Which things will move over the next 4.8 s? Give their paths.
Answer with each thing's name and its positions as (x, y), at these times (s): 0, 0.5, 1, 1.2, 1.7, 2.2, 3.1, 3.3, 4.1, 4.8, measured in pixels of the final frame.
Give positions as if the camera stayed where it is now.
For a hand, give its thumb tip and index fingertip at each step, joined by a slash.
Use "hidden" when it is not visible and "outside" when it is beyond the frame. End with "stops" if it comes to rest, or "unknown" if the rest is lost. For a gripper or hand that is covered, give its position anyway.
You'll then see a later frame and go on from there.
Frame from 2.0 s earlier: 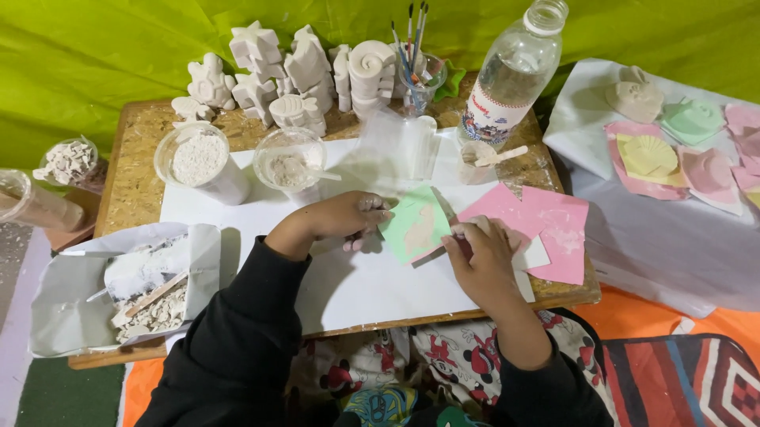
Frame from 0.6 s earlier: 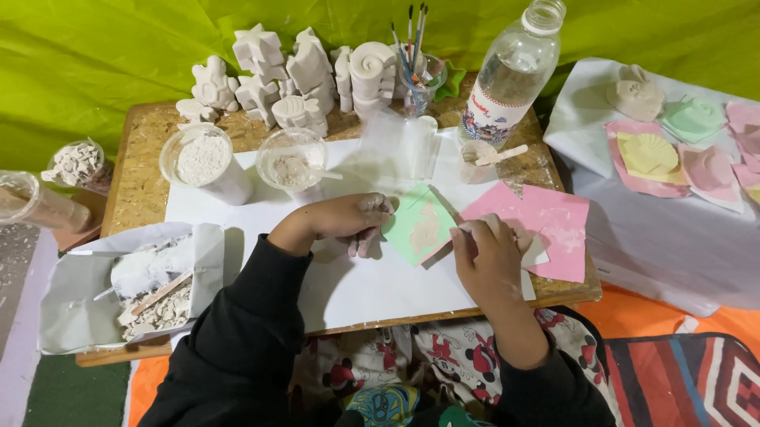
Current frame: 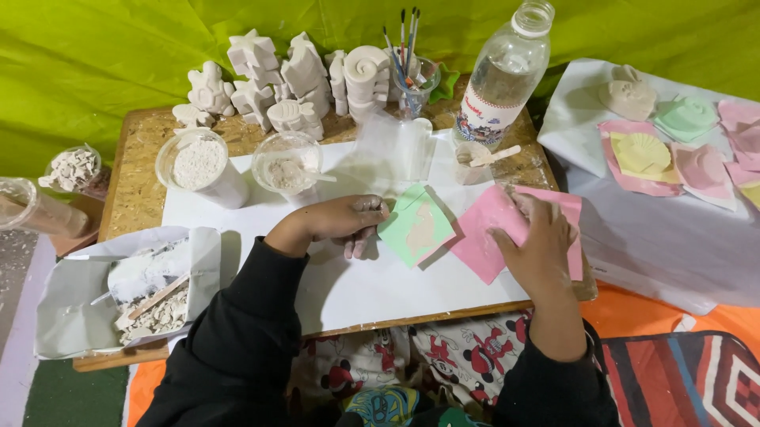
pink paper sheet: (490, 230) (516, 218) (522, 239) (561, 216) (452, 287) (480, 237) (480, 253) (454, 314) (497, 228) (508, 224)
right hand: (491, 235)/(518, 202) (529, 216)/(558, 183) (567, 235)/(569, 230) (588, 231)/(593, 280) (497, 305)/(491, 288) (527, 259)/(529, 242) (520, 263)/(520, 244) (508, 304)/(487, 294) (542, 249)/(574, 284) (543, 234)/(554, 226)

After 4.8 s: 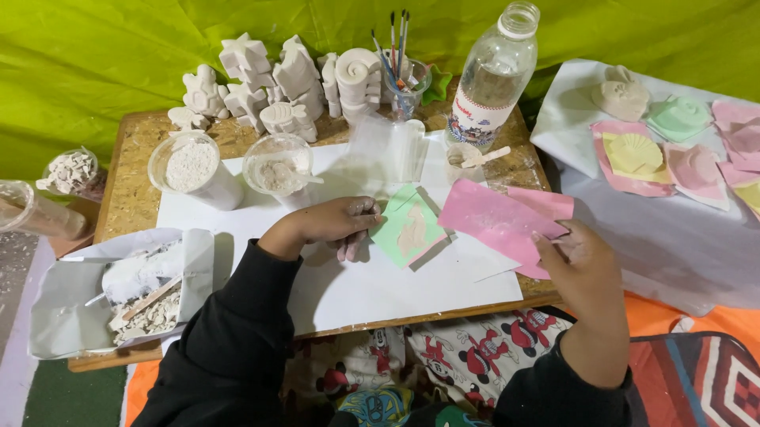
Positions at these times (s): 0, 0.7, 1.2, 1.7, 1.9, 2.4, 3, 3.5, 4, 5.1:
pink paper sheet: (501, 225) (431, 240) (433, 246) (433, 249) (457, 260) (492, 259) (445, 317) (489, 241) (457, 297) (519, 224)
left hand: (378, 215)/(379, 228) (379, 224)/(384, 223) (376, 227)/(380, 232) (379, 234)/(379, 239) (381, 230)/(379, 239) (384, 227)/(373, 234) (385, 225)/(372, 253) (379, 223)/(378, 239) (385, 227)/(375, 241) (378, 224)/(381, 237)
right hand: (536, 236)/(547, 228) (480, 240)/(470, 225) (478, 236)/(463, 220) (486, 241)/(477, 230) (519, 246)/(513, 248) (530, 263)/(541, 264) (497, 306)/(466, 286) (492, 286)/(469, 260) (482, 300)/(465, 274) (553, 237)/(581, 202)

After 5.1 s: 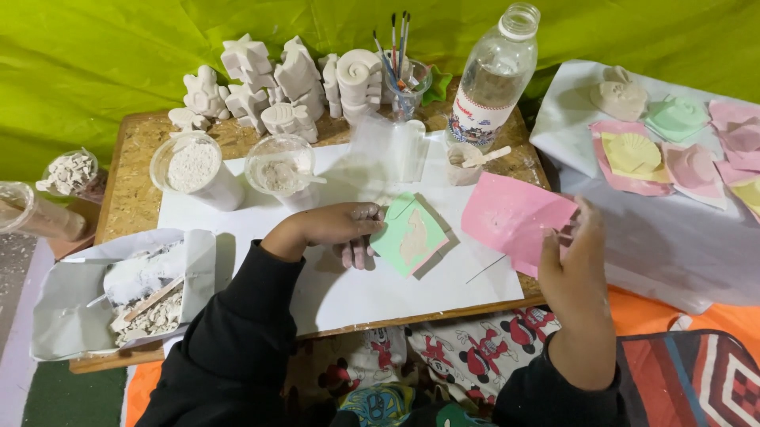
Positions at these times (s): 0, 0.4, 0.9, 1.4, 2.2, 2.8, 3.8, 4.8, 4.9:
pink paper sheet: (518, 221) (524, 236) stops
small white paper card: (477, 254) (477, 254) (477, 254) (487, 231) (497, 230) (439, 319) (443, 291) (432, 288) (437, 299)
right hand: (551, 235)/(578, 200) (475, 293)/(472, 258) (481, 262)/(486, 266) (520, 245)/(534, 213) (527, 238)/(532, 229) (468, 333)/(467, 326) (482, 295)/(476, 298) (460, 304)/(463, 303) (469, 293)/(465, 296)

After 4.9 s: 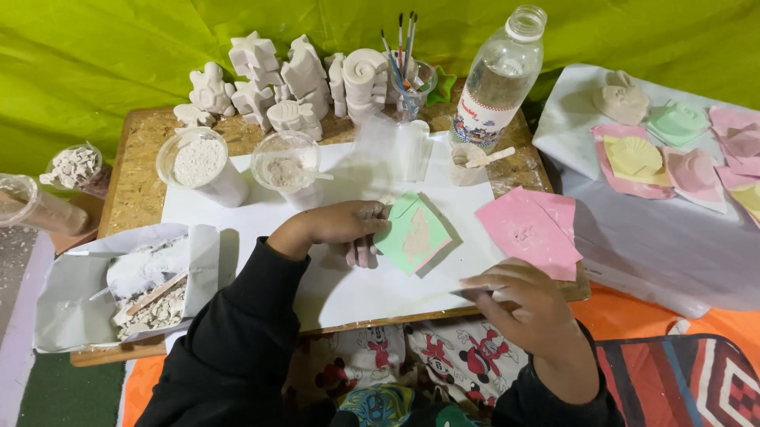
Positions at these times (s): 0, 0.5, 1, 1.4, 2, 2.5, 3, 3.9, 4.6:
small white paper card: (442, 297) (448, 282) (481, 259) (443, 309) (456, 271) (448, 297) (476, 262) (491, 260) (434, 300)
right hand: (473, 291)/(469, 295) (486, 281)/(475, 273) (486, 292)/(479, 256) (494, 308)/(475, 281) (492, 299)/(522, 323) (489, 311)/(469, 285) (486, 304)/(475, 273) (498, 277)/(491, 253) (471, 320)/(450, 293)

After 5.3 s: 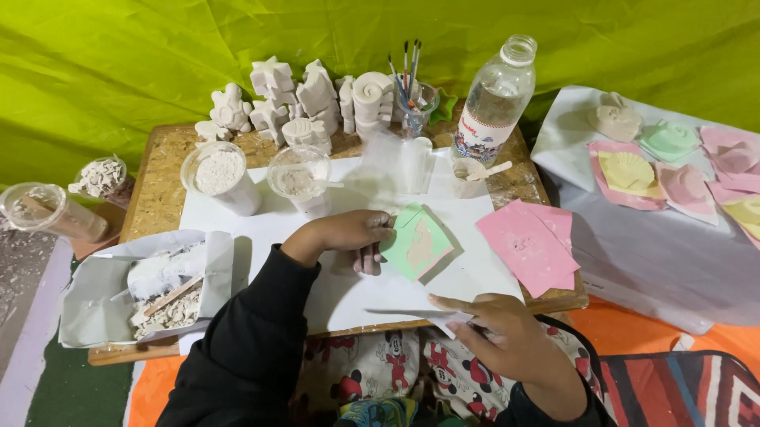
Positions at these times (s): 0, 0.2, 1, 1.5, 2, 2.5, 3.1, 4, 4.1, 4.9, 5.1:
small white paper card: (423, 314) (474, 259) (424, 312) (484, 259) (454, 306) (450, 265) (486, 260) (438, 278) (456, 266) (427, 329) (458, 291)
right hand: (453, 323)/(433, 295) (474, 279)/(500, 305) (463, 317)/(444, 296) (483, 277)/(507, 302) (475, 302)/(458, 294) (468, 294)/(449, 272) (486, 276)/(497, 302) (465, 290)/(452, 266) (464, 293)/(478, 312) (469, 320)/(454, 295) (468, 310)/(456, 280)

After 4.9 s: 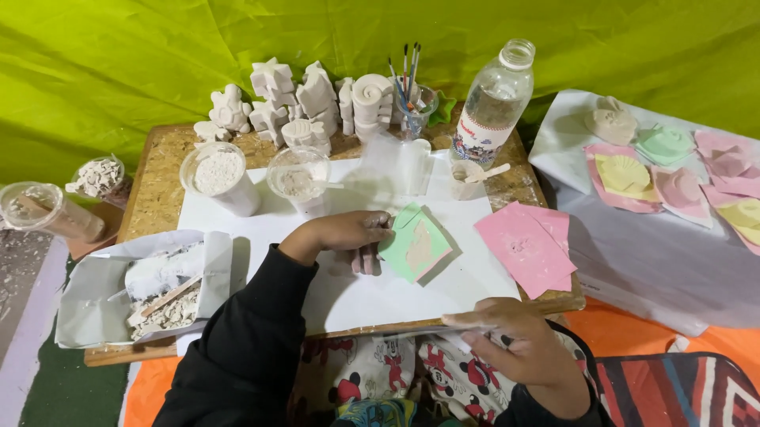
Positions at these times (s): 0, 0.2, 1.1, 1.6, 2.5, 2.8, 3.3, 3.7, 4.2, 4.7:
small white paper card: (427, 330) (458, 293) (473, 254) (440, 312) (426, 327) (425, 333) (481, 256) (456, 270) (450, 287) (468, 257)
right hand: (469, 321)/(455, 296) (468, 312)/(456, 281) (478, 284)/(472, 258) (473, 301)/(459, 281) (478, 318)/(458, 295) (472, 328)/(450, 305) (482, 279)/(514, 307) (470, 297)/(447, 288) (473, 289)/(460, 266) (499, 286)/(510, 324)

